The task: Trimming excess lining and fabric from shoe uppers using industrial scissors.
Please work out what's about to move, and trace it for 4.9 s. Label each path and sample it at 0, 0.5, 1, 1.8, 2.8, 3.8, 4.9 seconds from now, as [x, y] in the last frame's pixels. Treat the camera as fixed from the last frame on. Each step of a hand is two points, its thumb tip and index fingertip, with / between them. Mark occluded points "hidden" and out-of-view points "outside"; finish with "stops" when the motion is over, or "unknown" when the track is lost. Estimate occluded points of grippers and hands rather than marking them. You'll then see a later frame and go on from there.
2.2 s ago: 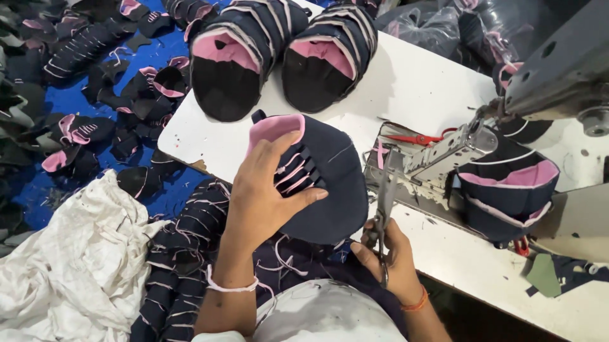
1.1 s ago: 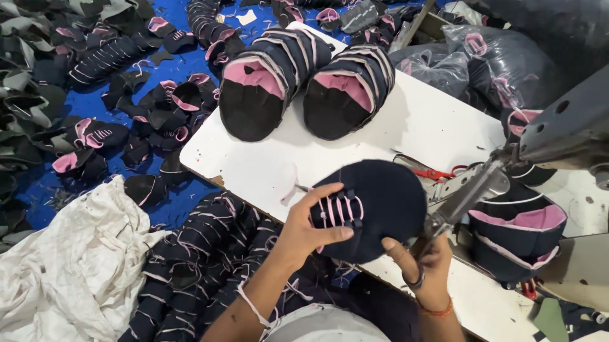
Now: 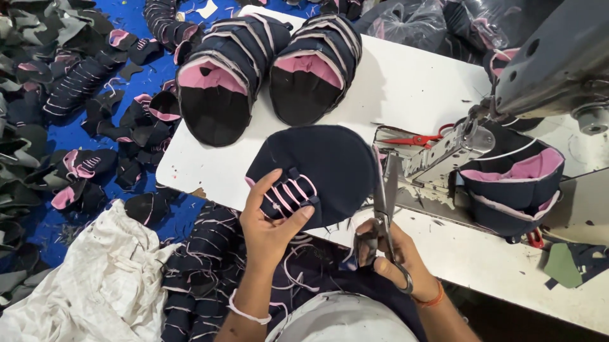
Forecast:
large metal scissors: [383, 220] [381, 226] [379, 221] [414, 174] [371, 275] [362, 254] [373, 261]
navy shoe upper with pink lining: [316, 176] [313, 179] [308, 180] [345, 234] [291, 161] [293, 161] [294, 176]
left hand: [309, 211]/[283, 173] [305, 215]/[282, 175] [302, 213]/[281, 174] [304, 184]/[333, 176] [302, 180]/[301, 161] [301, 183]/[303, 167] [295, 195]/[294, 180]
right hand: [380, 261]/[361, 230] [365, 256]/[366, 245] [357, 251]/[365, 239] [375, 214]/[385, 185] [402, 312]/[350, 283] [366, 297]/[352, 274] [424, 290]/[361, 286]

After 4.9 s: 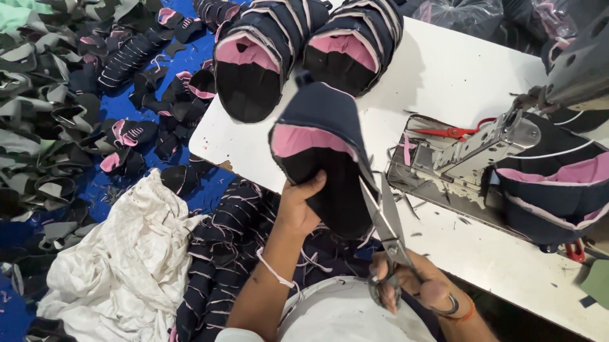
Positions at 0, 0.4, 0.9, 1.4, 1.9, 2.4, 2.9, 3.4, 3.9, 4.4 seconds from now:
large metal scissors: [396, 249] [393, 243] [394, 241] [400, 239] [405, 246] [410, 240] [411, 240] [457, 234] [398, 186] [398, 190]
navy shoe upper with pink lining: [324, 157] [337, 164] [339, 166] [341, 167] [341, 170] [350, 174] [347, 175] [336, 166] [261, 190] [181, 206]
left hand: [323, 176]/[324, 161] [334, 182]/[339, 166] [336, 184]/[341, 169] [337, 184]/[339, 169] [334, 185]/[336, 168] [339, 190]/[344, 174] [337, 188]/[343, 170] [328, 179]/[332, 164] [256, 211]/[249, 200] [182, 217]/[180, 213]
right hand: [446, 284]/[381, 273] [423, 283]/[383, 267] [411, 287]/[383, 264] [406, 283]/[386, 258] [427, 284]/[390, 261] [428, 281]/[395, 255] [400, 272]/[399, 247] [434, 267]/[427, 241] [373, 220]/[381, 204] [383, 214]/[384, 200]

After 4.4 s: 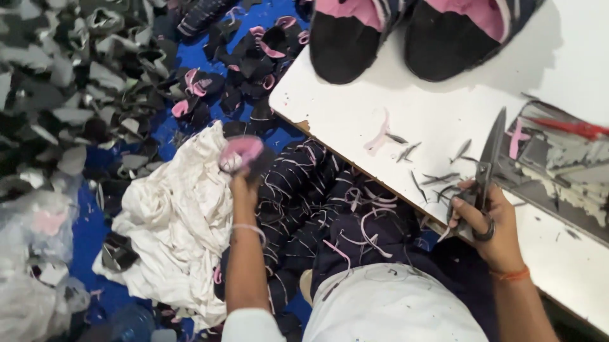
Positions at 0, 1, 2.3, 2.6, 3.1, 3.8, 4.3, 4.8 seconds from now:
large metal scissors: [483, 179] [462, 162] [565, 107] [513, 107] [535, 139] [424, 218] [426, 216] [429, 219]
navy shoe upper with pink lining: [347, 33] [365, 34] [446, 138] [437, 181] [417, 167] [357, 119] [361, 127] [365, 131]
left hand: [245, 167]/[244, 163] [334, 47]/[320, 32] [413, 113]/[434, 94] [451, 135]/[463, 109] [439, 108]/[450, 74] [371, 45]/[394, 15] [379, 57]/[409, 23] [400, 78]/[435, 55]
right hand: [458, 201]/[461, 187] [437, 177]/[452, 158] [491, 138]/[520, 124] [467, 154]/[488, 132] [460, 158]/[488, 143] [484, 267]/[397, 241] [420, 261]/[404, 237] [442, 266]/[414, 238]

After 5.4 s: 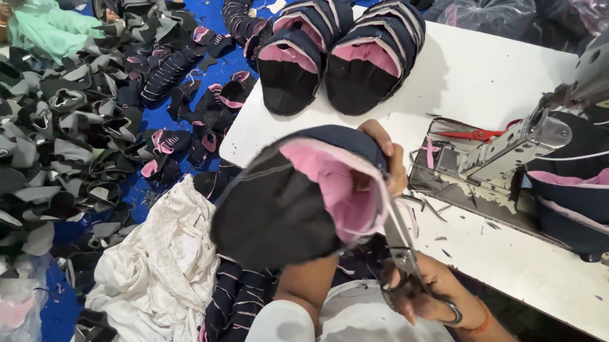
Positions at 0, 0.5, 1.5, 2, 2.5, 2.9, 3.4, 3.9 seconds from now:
large metal scissors: [403, 256] [405, 255] [392, 256] [390, 251] [391, 248] [396, 235] [398, 236] [410, 242]
navy shoe upper with pink lining: [303, 198] [296, 192] [285, 190] [292, 191] [292, 194] [296, 180] [297, 180] [305, 182]
left hand: [365, 159]/[387, 152] [359, 156]/[386, 163] [342, 168]/[367, 164] [352, 177]/[377, 183] [349, 173]/[381, 187] [354, 173]/[377, 189] [351, 182]/[374, 205] [340, 174]/[368, 186]
right hand: [427, 305]/[394, 282] [439, 295]/[396, 282] [422, 300]/[384, 285] [441, 294]/[381, 279] [450, 284]/[383, 274] [403, 274]/[390, 265] [408, 277]/[395, 267] [438, 282]/[403, 274]

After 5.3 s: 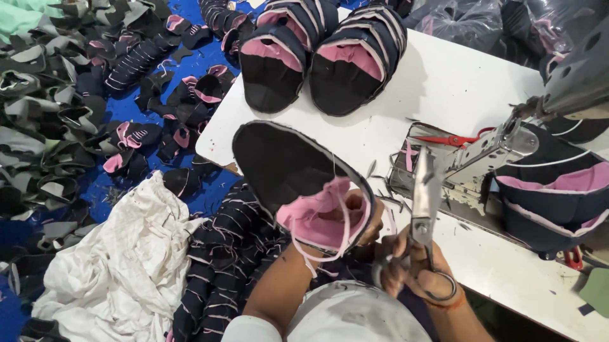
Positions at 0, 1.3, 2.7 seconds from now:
large metal scissors: [422, 226] [411, 171] [387, 262]
navy shoe upper with pink lining: [301, 185] [391, 219] [337, 174]
left hand: [334, 179]/[348, 181] [387, 217]/[384, 180] [344, 174]/[329, 143]
right hand: [424, 275]/[399, 250] [403, 195]/[420, 162] [383, 295]/[369, 269]

